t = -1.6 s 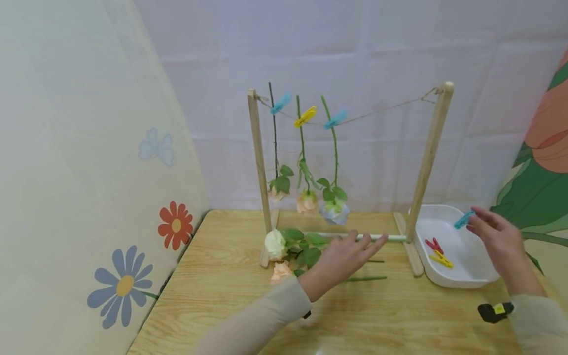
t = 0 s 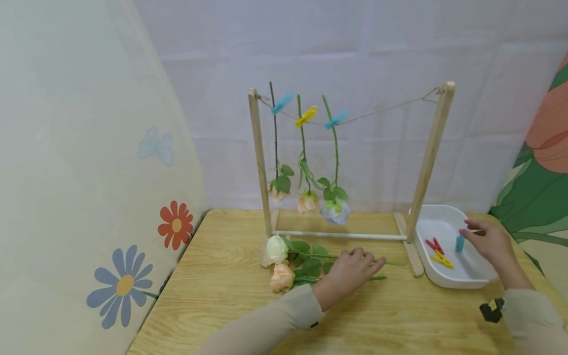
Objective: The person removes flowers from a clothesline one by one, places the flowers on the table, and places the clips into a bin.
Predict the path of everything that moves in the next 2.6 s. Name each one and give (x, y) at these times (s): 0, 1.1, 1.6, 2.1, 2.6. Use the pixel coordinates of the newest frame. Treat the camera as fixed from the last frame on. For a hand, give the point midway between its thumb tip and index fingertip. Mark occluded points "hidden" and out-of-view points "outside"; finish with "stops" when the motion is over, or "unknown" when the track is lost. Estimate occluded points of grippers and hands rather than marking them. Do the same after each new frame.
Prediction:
blue clothespin: (460, 243) (448, 237) stops
left hand: (351, 263) (330, 218) (317, 195) (313, 175) (313, 155)
right hand: (443, 224) (416, 189) (401, 170) (387, 150) (371, 135)

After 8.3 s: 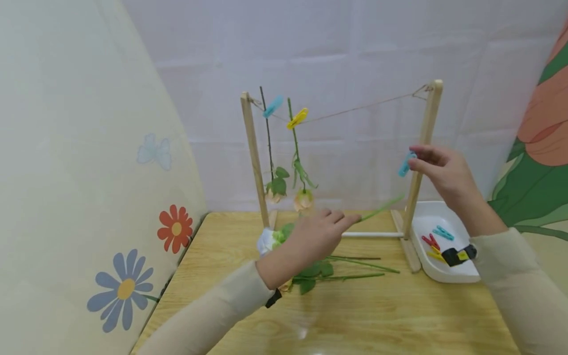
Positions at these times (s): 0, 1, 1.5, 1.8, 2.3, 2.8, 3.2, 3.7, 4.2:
pale blue rose: (319, 231) (314, 257) (315, 260) (315, 260) (316, 263) (315, 266) (316, 269) (323, 299) (325, 297)
light blue clothespin: (406, 164) (434, 190) (442, 202) (447, 208) (453, 215) (456, 224) (460, 229) (449, 248) (449, 248)
left hand: (331, 222) (342, 253) (340, 258) (341, 261) (341, 264) (340, 267) (339, 271) (339, 266) (323, 248)
right hand: (387, 157) (417, 184) (425, 195) (428, 201) (433, 208) (437, 212) (439, 217) (440, 221) (433, 213)

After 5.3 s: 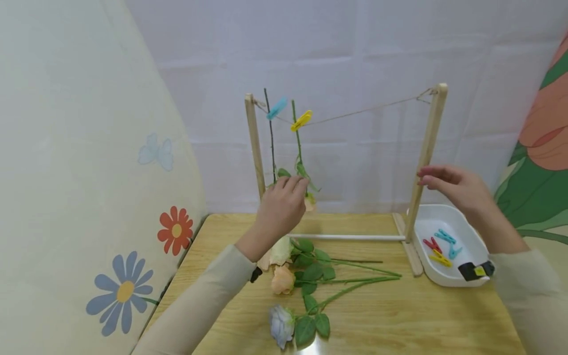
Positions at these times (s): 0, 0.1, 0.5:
left hand: (286, 185) (284, 182) (277, 165)
right hand: (401, 175) (398, 172) (384, 159)

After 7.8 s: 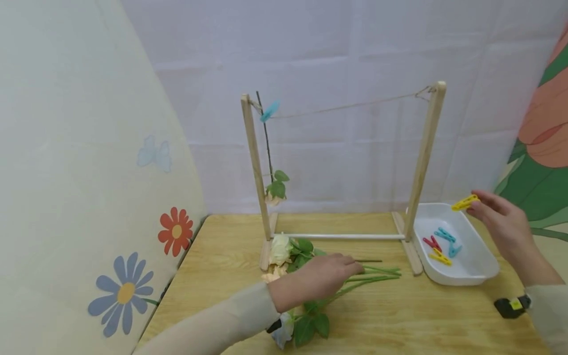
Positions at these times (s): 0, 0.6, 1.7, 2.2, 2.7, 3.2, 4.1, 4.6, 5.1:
peach rose with green stem: (324, 271) (328, 284) (324, 285) (325, 292) stops
yellow clothespin: (465, 203) (466, 221) (484, 239) (459, 272) stops
left hand: (335, 272) (341, 284) (340, 278) (336, 275) (321, 255) (307, 228) (283, 197) (264, 177) (256, 164)
right hand: (451, 196) (449, 211) (466, 227) (467, 223) (451, 209) (431, 194) (405, 171) (381, 159) (360, 145)

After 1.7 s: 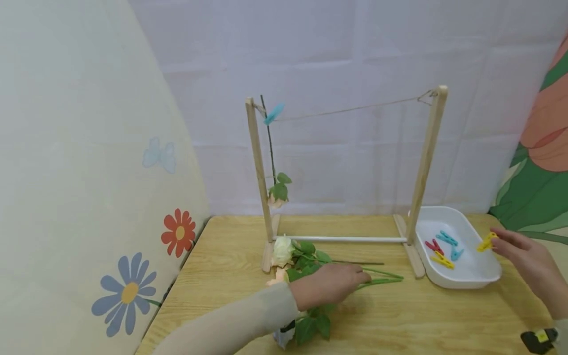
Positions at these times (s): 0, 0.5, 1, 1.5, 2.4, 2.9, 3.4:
yellow clothespin: (486, 242) (461, 275) stops
left hand: (342, 280) (338, 277) (323, 257) (310, 230) (286, 198) (267, 179) (260, 166)
right hand: (468, 230) (469, 226) (453, 212) (433, 197) (407, 173) (384, 161) (362, 147)

